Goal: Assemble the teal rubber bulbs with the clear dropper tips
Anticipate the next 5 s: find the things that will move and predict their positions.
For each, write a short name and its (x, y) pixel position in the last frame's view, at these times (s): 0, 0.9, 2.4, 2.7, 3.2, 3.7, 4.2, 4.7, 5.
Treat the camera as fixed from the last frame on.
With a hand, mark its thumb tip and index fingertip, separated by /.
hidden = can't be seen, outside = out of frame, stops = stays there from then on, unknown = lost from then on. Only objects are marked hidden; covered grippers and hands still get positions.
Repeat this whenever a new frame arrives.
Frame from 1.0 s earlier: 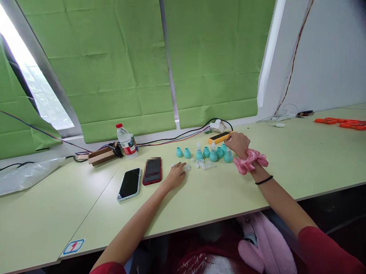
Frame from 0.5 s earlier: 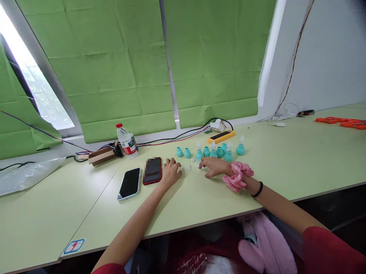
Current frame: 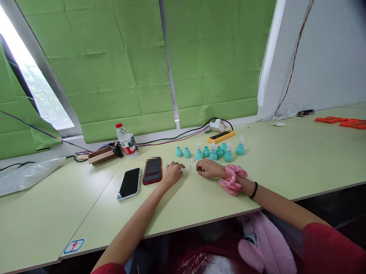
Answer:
clear dropper tip: (186, 170) (188, 180) (188, 176) stops
left hand: (180, 172)/(185, 168) (183, 177)/(190, 174) (189, 179)/(191, 178) stops
right hand: (200, 172)/(199, 174) (195, 172)/(192, 174) (195, 175)/(192, 178) (193, 175)/(189, 175) (192, 176)/(189, 176) (193, 175)/(190, 177) (192, 175)/(189, 177) (193, 176)/(188, 174) (193, 177)/(190, 177)

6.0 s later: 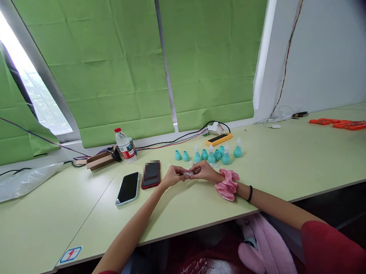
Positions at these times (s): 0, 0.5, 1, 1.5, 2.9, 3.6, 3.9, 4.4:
teal rubber bulb: (178, 156) (178, 156) (176, 155) (183, 173) (180, 177) (180, 174) (180, 174) (185, 175)
clear dropper tip: (188, 175) (190, 167) (192, 166) (192, 162) (189, 170) (190, 172) (191, 173) (196, 173)
left hand: (190, 178)/(190, 174) (183, 152)/(186, 150) (177, 154)/(177, 148) (184, 177)/(187, 167) (180, 164)/(184, 174) (189, 178)/(187, 175) (189, 178)/(187, 172) (195, 179)/(193, 173)
right hand: (190, 179)/(188, 174) (190, 170)/(193, 168) (191, 168)/(195, 164) (192, 166)/(191, 162) (191, 173)/(197, 167) (193, 176)/(193, 171) (192, 174)/(193, 171) (189, 163)/(193, 168)

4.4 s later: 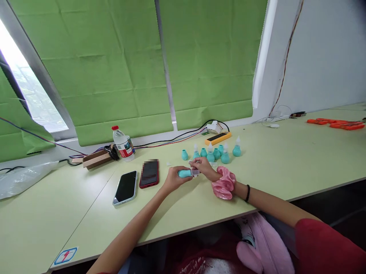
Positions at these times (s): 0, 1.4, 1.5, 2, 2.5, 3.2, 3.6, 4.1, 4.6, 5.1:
teal rubber bulb: (184, 174) (172, 167) (171, 167) (177, 172) (178, 179) (180, 176) (185, 165) (179, 159) stops
clear dropper tip: (194, 172) (178, 162) (177, 162) (185, 171) (187, 175) (188, 170) (183, 156) (178, 152) stops
clear dropper cap: hidden hidden (192, 168) (190, 164) (192, 174) (191, 167) (182, 152) (178, 148) stops
left hand: (193, 178)/(191, 172) (179, 166)/(179, 168) (177, 165)/(177, 167) (186, 174)/(184, 172) (188, 180)/(189, 178) (190, 172)/(191, 174) (186, 158)/(183, 159) (180, 155)/(178, 152) (176, 163)/(174, 156) (177, 173)/(181, 160)
right hand: (188, 162)/(192, 167) (195, 168)/(190, 164) (196, 169)/(190, 167) (192, 168)/(190, 164) (196, 178)/(190, 176) (194, 168)/(189, 169) (194, 155)/(193, 152) (202, 168)/(200, 163) (194, 170)/(188, 167) (192, 161)/(188, 161)

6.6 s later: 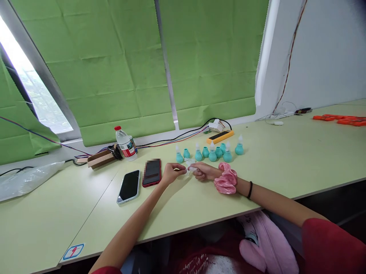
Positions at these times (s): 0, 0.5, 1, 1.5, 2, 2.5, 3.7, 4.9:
left hand: (187, 171)/(186, 170) (190, 170)/(189, 168) (190, 171)/(192, 169) (190, 171)/(192, 168) (190, 171)/(188, 171) (191, 172)/(191, 172) (189, 171)/(194, 169) (190, 170)/(191, 169)
right hand: (190, 166)/(193, 169) (190, 167)/(193, 171) (190, 167)/(193, 170) (190, 167)/(193, 171) (189, 167)/(192, 171) (189, 167)/(193, 172) (189, 166)/(195, 170) (185, 166)/(185, 167)

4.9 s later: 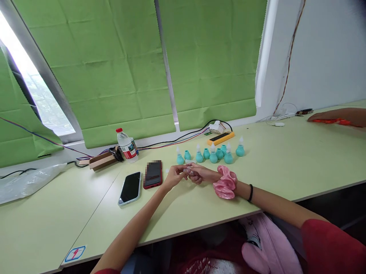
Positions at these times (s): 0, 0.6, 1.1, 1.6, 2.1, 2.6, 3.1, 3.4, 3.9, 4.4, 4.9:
teal rubber bulb: (188, 155) (188, 155) (186, 158) (185, 162) (181, 174) (180, 173) (176, 171) (176, 171) (179, 171) (175, 169) (171, 167)
clear dropper tip: (189, 170) (180, 166) (179, 164) (172, 161) (182, 165) (183, 165) (186, 168) (187, 170) (188, 169) (185, 166) (178, 162)
left hand: (191, 172)/(192, 171) (181, 165)/(180, 163) (182, 166)/(180, 160) (172, 158)/(175, 156) (179, 163)/(184, 163) (176, 161)/(183, 164) (184, 171)/(185, 170) (184, 177)/(184, 173) (188, 176)/(186, 170) (184, 171)/(183, 169) (178, 166)/(178, 167)

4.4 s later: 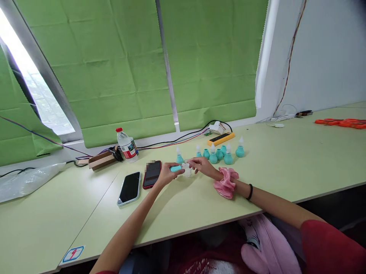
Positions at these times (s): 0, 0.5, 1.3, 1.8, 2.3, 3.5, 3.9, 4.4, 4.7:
teal rubber bulb: (176, 169) (172, 167) (177, 169) (178, 173) (177, 171) (171, 172) (172, 172) (170, 173) (169, 174)
clear dropper tip: (185, 166) (178, 162) (184, 167) (183, 172) (184, 170) (180, 169) stops
left hand: (184, 171)/(183, 169) (178, 166)/(178, 167) (181, 170)/(184, 164) (182, 174)/(182, 170) (185, 171)/(185, 168) (181, 171)/(182, 166) (182, 172)/(183, 167) (179, 173)/(181, 169) (179, 173)/(181, 169)
right hand: (189, 165)/(186, 166) (183, 181)/(176, 171) (188, 175)/(183, 175) (187, 171)/(186, 172) (185, 173)/(181, 168) (188, 171)/(186, 166) (188, 170)/(187, 171) (187, 173)/(185, 172) (187, 173)/(184, 173)

